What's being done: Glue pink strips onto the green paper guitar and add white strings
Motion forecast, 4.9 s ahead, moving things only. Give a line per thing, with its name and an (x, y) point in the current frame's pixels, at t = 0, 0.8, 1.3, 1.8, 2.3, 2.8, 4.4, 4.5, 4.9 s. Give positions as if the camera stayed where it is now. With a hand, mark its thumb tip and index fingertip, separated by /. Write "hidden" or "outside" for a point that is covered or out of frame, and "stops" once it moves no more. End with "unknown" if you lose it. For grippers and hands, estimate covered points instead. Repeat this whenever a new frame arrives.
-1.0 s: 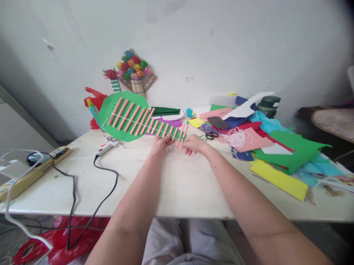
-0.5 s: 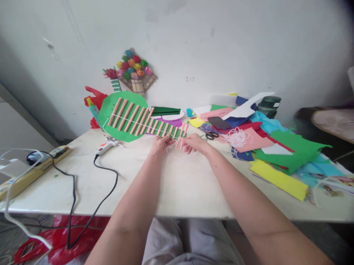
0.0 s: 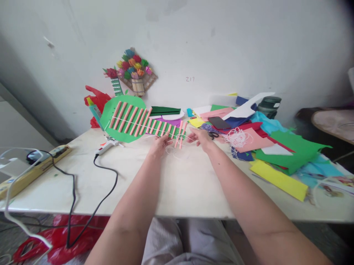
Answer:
green paper guitar with pink strips: (137, 123) (151, 122) (154, 121) (154, 121) (155, 121) (158, 122) (148, 127) (147, 127) (151, 126)
white string: (183, 146) (184, 149) (185, 151) (184, 151) (185, 151) (185, 146) hidden (172, 145) (172, 145)
left hand: (169, 133)/(169, 135) (173, 137)/(172, 136) (176, 138)/(174, 140) (175, 137)/(174, 138) (177, 140)/(176, 139) (177, 140)/(176, 139) (167, 133)/(166, 134) stops
right hand: (190, 128)/(189, 138) (185, 140)/(185, 140) (186, 139)/(185, 139) (185, 137)/(181, 137) (186, 135)/(180, 137) (196, 134)/(197, 132) unknown

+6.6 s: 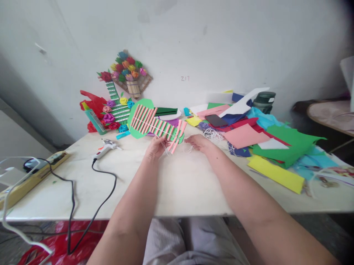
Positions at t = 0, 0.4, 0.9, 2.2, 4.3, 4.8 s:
green paper guitar with pink strips: (151, 124) (151, 125) (149, 126) (147, 125) (158, 127) (158, 125)
white string: (185, 146) (186, 138) (190, 130) (191, 146) (186, 136) (186, 138)
left hand: (167, 137)/(165, 137) (164, 136)/(163, 135) (163, 137)/(162, 136) (166, 136)/(166, 136) (171, 136)/(172, 138) (173, 138)/(175, 134)
right hand: (183, 141)/(187, 141) (189, 136)/(190, 137) (198, 128)/(197, 129) (183, 140)/(187, 142) (180, 133)/(185, 137) (183, 128)/(181, 136)

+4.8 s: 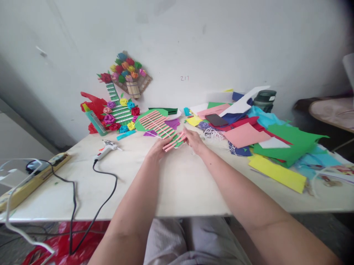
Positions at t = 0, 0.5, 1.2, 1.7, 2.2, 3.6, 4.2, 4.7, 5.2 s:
green paper guitar with pink strips: (158, 125) (147, 123) (149, 122) (148, 118) (147, 118) (150, 118) (154, 120) (158, 121) (157, 123)
white string: (186, 138) (187, 140) (185, 145) (186, 145) (187, 149) (184, 147) (182, 147) (181, 151) (183, 153)
left hand: (173, 138)/(175, 134) (167, 136)/(168, 132) (166, 136)/(168, 132) (170, 139)/(168, 141) (170, 139)/(167, 141) (169, 138)/(171, 136) (167, 139)/(171, 133) stops
right hand: (183, 128)/(181, 136) (183, 132)/(180, 134) (178, 138)/(174, 138) (179, 138)/(178, 138) (180, 142)/(177, 142) (179, 142)/(177, 144) (177, 141)/(174, 143) (176, 143)/(177, 143) (177, 143)/(173, 138)

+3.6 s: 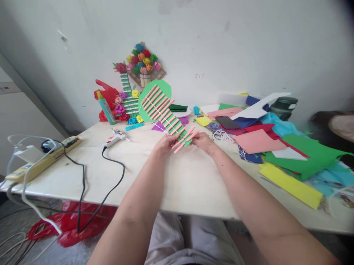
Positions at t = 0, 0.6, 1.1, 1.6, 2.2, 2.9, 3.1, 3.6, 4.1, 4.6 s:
green paper guitar with pink strips: (162, 112) (167, 114) (170, 116) (169, 118) (166, 119) (163, 119) (157, 116) (152, 108) stops
white string: (194, 145) (191, 145) (191, 149) (192, 151) (196, 152) (193, 151) (193, 151) (194, 151) (195, 151) (191, 139)
right hand: (188, 140)/(186, 141) (188, 138)/(184, 140) (187, 140)/(187, 140) (187, 140)/(183, 135) (184, 141)/(181, 137) (193, 134)/(185, 127) (194, 129)/(187, 130) (187, 132)/(187, 129) (188, 130)/(187, 131) (189, 128)/(187, 130)

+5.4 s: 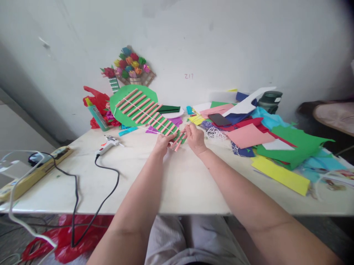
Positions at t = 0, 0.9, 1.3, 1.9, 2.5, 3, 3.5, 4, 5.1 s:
green paper guitar with pink strips: (144, 113) (144, 115) (145, 115) (148, 114) (171, 116) (185, 125) (188, 126) (187, 126) hidden
white string: (185, 135) (197, 128) (193, 131) (187, 136) (193, 146) (193, 143) (185, 137) (184, 136) (170, 126)
left hand: (176, 135)/(174, 137) (173, 135)/(170, 138) (173, 135)/(170, 138) (175, 138)/(173, 138) (181, 147)/(183, 142) (180, 153)/(185, 148) (180, 152)/(186, 149) (180, 151)/(186, 148) (165, 128)/(169, 136)
right hand: (185, 126)/(184, 129) (211, 118)/(205, 121) unknown

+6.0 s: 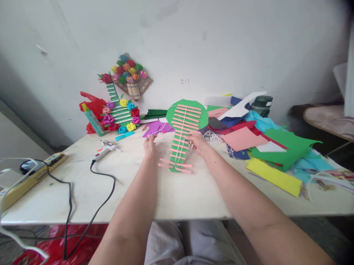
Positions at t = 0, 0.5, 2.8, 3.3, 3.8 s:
white string: (160, 132) (153, 133) (171, 135) (173, 129) (180, 131)
left hand: (152, 135)/(156, 136) (149, 137)/(149, 138) (173, 137)/(171, 146) (170, 134)/(170, 138) (173, 137)/(171, 141)

